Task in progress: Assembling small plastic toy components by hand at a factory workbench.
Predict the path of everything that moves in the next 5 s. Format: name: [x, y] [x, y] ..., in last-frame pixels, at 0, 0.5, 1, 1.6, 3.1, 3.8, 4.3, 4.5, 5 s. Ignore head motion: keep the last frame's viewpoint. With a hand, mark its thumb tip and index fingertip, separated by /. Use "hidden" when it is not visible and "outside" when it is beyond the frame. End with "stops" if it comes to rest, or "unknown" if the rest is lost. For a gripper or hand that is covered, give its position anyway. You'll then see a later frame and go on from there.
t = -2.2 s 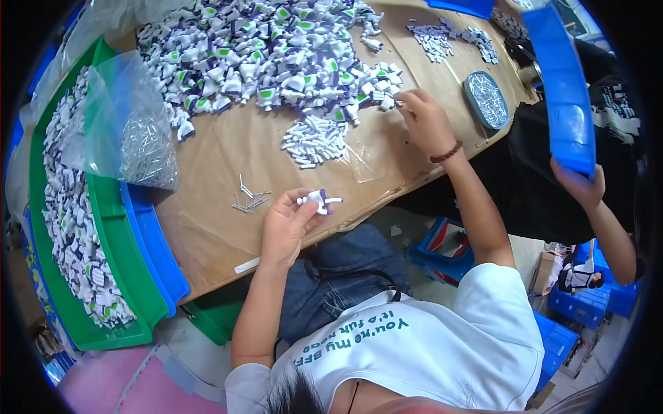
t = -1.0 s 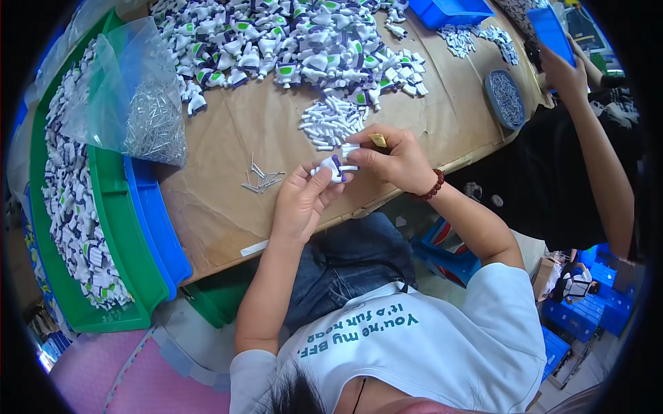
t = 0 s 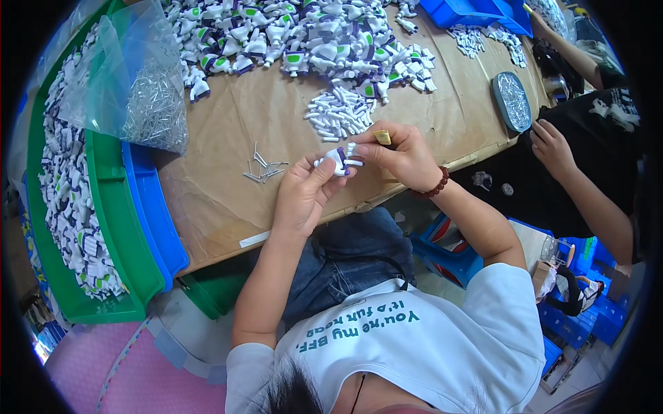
white and purple toy torso: [335, 161] [339, 170] [306, 187] [310, 191] hidden hidden hidden hidden hidden
white and purple toy torso: hidden hidden hidden hidden hidden hidden [217, 100] [246, 152] [273, 171]
small yellow-handled tool: [383, 137] [372, 149] [349, 172] [321, 202] [365, 150] [305, 158] [283, 137] [300, 132] [319, 154]
small white toy leg: [352, 149] [354, 167] hidden hidden hidden hidden hidden hidden hidden
thin metal pin: hidden hidden hidden hidden hidden hidden hidden [283, 142] [293, 168]
left hand: [328, 160]/[334, 153] [343, 174]/[336, 166] [301, 181]/[318, 186] [300, 182]/[325, 197] [191, 189]/[181, 169] [250, 78]/[243, 64] [229, 98]/[222, 93] [240, 155]/[240, 142] [271, 172]/[269, 157]
right hand: [360, 153]/[355, 146] [359, 163]/[354, 158] [344, 181]/[318, 148] [326, 209]/[301, 177] [363, 164]/[350, 151] [311, 165]/[301, 158] [293, 148]/[281, 137] [292, 148]/[286, 140] [304, 167]/[298, 160]

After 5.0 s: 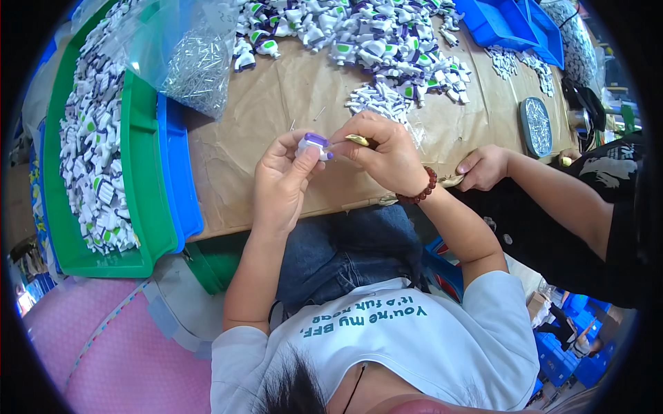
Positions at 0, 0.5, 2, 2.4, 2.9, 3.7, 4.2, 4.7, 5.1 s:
white and purple toy torso: [313, 147] [329, 154] [366, 157] [367, 157] [367, 158] [368, 157] [368, 159] [366, 167] [365, 165]
small yellow-handled tool: [358, 140] [377, 143] [410, 145] [409, 150] [404, 154] [399, 180] [399, 169] [394, 173] [392, 178]
left hand: [312, 147]/[310, 134] [333, 157]/[330, 142] [365, 157]/[367, 153] [364, 157]/[368, 151] [364, 156]/[369, 152] [365, 156]/[370, 152] [370, 161]/[372, 146] [373, 179]/[377, 165] [370, 173]/[372, 163]
right hand: [342, 150]/[338, 141] [354, 153]/[354, 137] [394, 164]/[390, 156] [397, 156]/[391, 147] [397, 159]/[388, 151] [402, 173]/[392, 152] [396, 173]/[390, 157] [397, 178]/[391, 165] [399, 181]/[388, 167]

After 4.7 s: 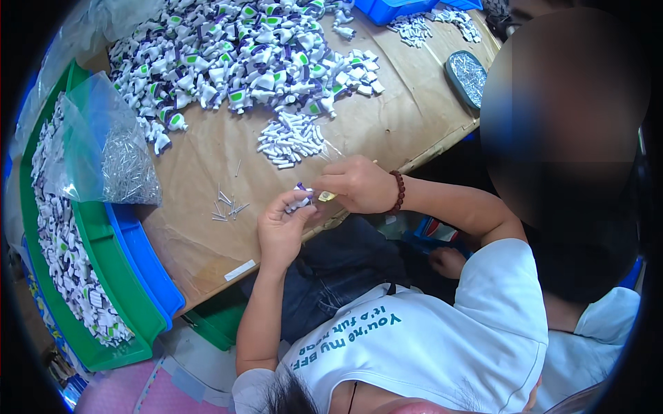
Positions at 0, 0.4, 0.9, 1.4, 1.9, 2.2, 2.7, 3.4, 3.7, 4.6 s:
white and purple toy torso: [299, 200] [297, 198] [299, 195] [287, 204] [276, 208] [277, 207] [289, 209] [284, 216] [289, 217] [277, 214]
small yellow-handled tool: [326, 196] [325, 202] [386, 69] [372, 81] [312, 159] [318, 162] [319, 180] [306, 195] [312, 186] [297, 213]
small white toy leg: hidden hidden [312, 187] [295, 192] [295, 202] [296, 200] [304, 218] [302, 223] [302, 225] hidden
small white toy leg: hidden hidden hidden hidden [287, 181] [290, 185] [305, 204] hidden hidden hidden
left hand: [310, 208]/[309, 194] [304, 204]/[303, 194] [304, 205]/[306, 199] [287, 217]/[281, 202] [273, 209]/[277, 197] [273, 205]/[281, 197] [293, 211]/[289, 205] [295, 215]/[287, 210] [293, 218]/[293, 208] [260, 199]/[287, 210]
right hand: [331, 199]/[320, 190] [334, 201]/[317, 194] [377, 86]/[378, 76] [356, 99]/[351, 95] [291, 184]/[287, 175] [295, 188]/[292, 181] [310, 196]/[302, 193] [301, 204]/[295, 199] [304, 206]/[297, 198] [305, 221]/[274, 190]

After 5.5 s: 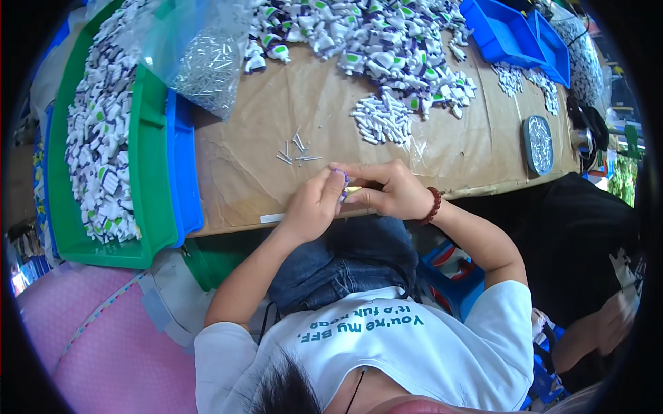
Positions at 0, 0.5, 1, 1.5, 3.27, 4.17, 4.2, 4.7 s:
white and purple toy torso: [278, 51] [278, 51] [293, 45] [336, 149] [347, 167] [358, 178] [359, 178] [365, 181]
small yellow-handled tool: [352, 189] [373, 159] [394, 128] [403, 152] [402, 145] [402, 190] stops
small white toy leg: hidden hidden hidden hidden [363, 155] [371, 169] [371, 170] [375, 178]
thin metal pin: hidden hidden [368, 134] [362, 149] hidden hidden hidden hidden
left hand: [335, 173]/[341, 186] [246, 96]/[259, 66] [287, 60]/[292, 49] [328, 153]/[334, 138] [342, 167]/[347, 161] [354, 177]/[359, 171] [355, 176]/[360, 170] [370, 200]/[374, 186]
right hand: [352, 200]/[337, 170] [329, 145]/[325, 133] [372, 138]/[368, 134] [374, 151]/[366, 146] [372, 159]/[368, 156] [388, 184]/[381, 176] [388, 183]/[382, 176] [390, 194]/[382, 179]

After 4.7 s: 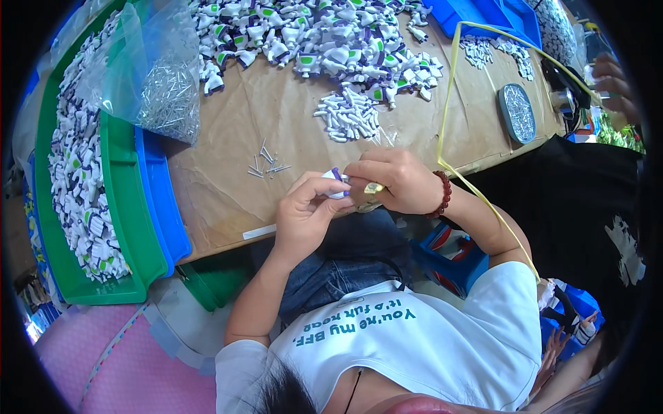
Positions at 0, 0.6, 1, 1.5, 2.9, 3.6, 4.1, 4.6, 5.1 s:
white and purple toy torso: [335, 183] [345, 181] [339, 178] [339, 172] [316, 177] [322, 195] [311, 209] hidden hidden
white and purple toy torso: [212, 81] [212, 81] [212, 81] [212, 81] [212, 81] [212, 81] [212, 81] [212, 81] [222, 98]
small yellow-handled tool: [374, 187] [381, 205] [438, 92] [404, 133] [354, 155] [338, 203] [324, 210] [325, 142] [311, 136]
small white toy leg: [345, 178] [352, 174] [357, 171] [358, 167] hidden hidden hidden hidden hidden
left hand: [344, 201]/[345, 186] [353, 194]/[353, 181] [341, 182]/[336, 162] [332, 170]/[342, 162] [322, 179]/[332, 179] [315, 181]/[337, 196] [307, 199]/[322, 204] [71, 235]/[54, 222] [232, 86]/[232, 78]
right hand: [363, 192]/[352, 178] [378, 194]/[365, 178] [428, 96]/[432, 90] [373, 148]/[370, 138] [350, 164]/[329, 136] [339, 213]/[317, 182] [325, 221]/[305, 198] [325, 154]/[313, 142] [283, 181]/[283, 171]

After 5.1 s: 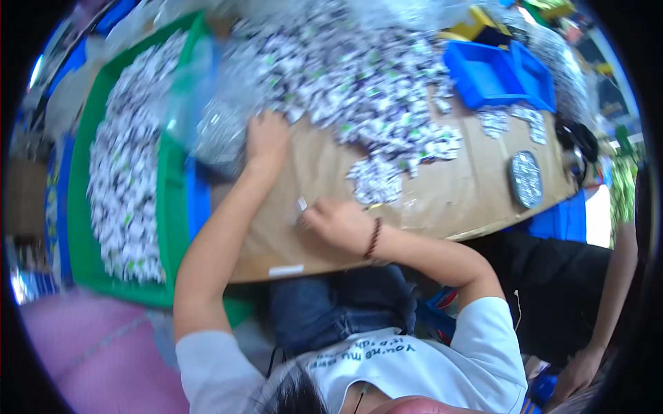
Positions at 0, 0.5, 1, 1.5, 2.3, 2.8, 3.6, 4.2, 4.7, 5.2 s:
white and purple toy torso: [276, 143] [285, 164] [306, 210] [316, 219] [324, 223] [325, 213] [337, 217] [340, 223] [349, 230] [348, 228]
small yellow-handled tool: [349, 194] [338, 187] [364, 208] [363, 210] [354, 180] [361, 189] [381, 206] [377, 236] [384, 243] [381, 250]
small white toy leg: hidden hidden hidden hidden hidden hidden [350, 212] [356, 220] [360, 227] [357, 229]
left hand: [283, 133]/[284, 125] [290, 164]/[289, 157] [305, 213]/[304, 201] [314, 222]/[313, 210] [320, 225]/[322, 212] [324, 214]/[323, 203] [334, 216]/[341, 212] [338, 222]/[344, 217] [353, 244]/[355, 233] [352, 236]/[354, 227]
right hand: [317, 227]/[319, 219] [334, 199]/[331, 190] [345, 207]/[337, 204] [343, 218]/[340, 213] [364, 181]/[361, 175] [358, 196]/[349, 182] [360, 215]/[356, 211] [366, 232]/[359, 221] [372, 240]/[365, 227] [375, 246]/[366, 232]

